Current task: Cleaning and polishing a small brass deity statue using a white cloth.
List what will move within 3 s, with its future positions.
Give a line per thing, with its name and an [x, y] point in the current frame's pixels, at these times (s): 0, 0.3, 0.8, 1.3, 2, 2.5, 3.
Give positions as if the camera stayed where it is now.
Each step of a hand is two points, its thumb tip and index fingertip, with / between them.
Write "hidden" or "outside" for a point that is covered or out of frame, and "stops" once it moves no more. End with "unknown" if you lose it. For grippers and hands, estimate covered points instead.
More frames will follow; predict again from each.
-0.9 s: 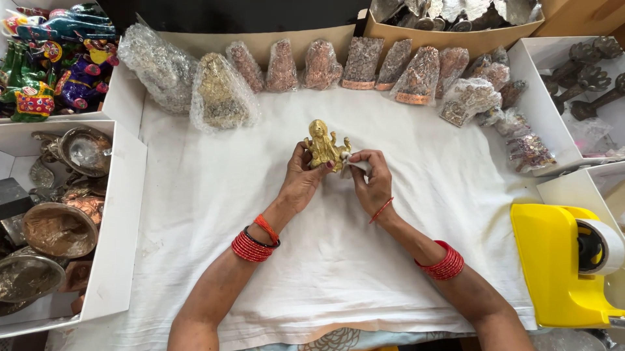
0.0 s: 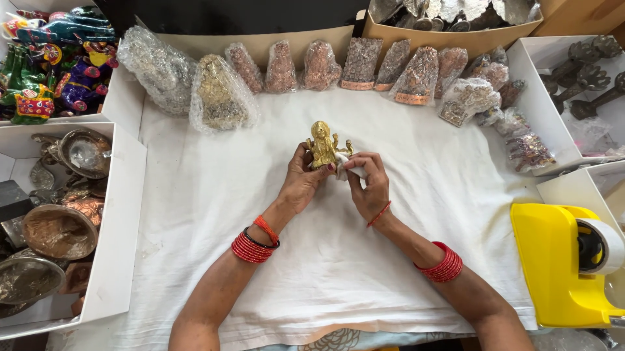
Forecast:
left hand: [331, 165]/[322, 147] [327, 162]/[319, 142] [328, 160]/[318, 142] [325, 160]/[318, 142] [321, 154]/[328, 146] [323, 154]/[327, 144] [317, 152]/[323, 143]

